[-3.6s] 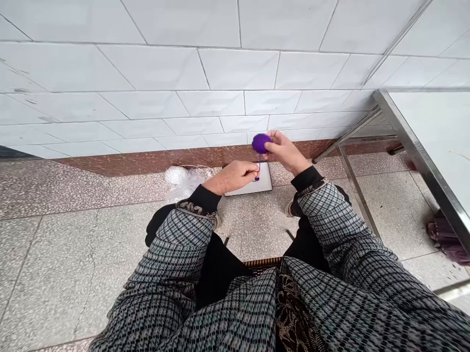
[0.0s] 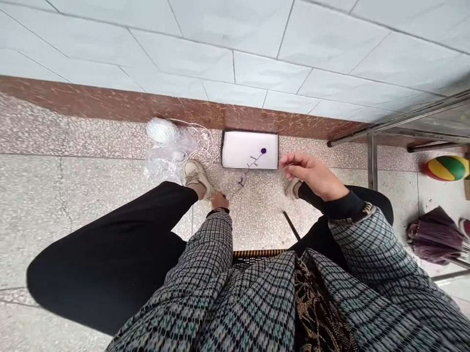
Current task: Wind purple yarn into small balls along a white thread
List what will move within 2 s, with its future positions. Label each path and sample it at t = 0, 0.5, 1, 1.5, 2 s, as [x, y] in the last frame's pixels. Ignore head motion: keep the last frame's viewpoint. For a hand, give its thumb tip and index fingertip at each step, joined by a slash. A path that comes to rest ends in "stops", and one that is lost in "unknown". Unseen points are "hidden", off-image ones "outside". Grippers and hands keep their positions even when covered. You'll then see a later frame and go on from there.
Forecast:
large purple yarn ball: hidden [264, 135] [292, 103] [338, 98] [296, 115]
left hand: [243, 182]/[241, 175] [260, 150]/[256, 128] [282, 121]/[280, 107] [265, 148]/[258, 153] [288, 133]/[294, 107]
right hand: [285, 170]/[281, 165] [278, 143]/[273, 123] [294, 102]/[293, 92] [353, 80]/[342, 94] [294, 117]/[300, 105]

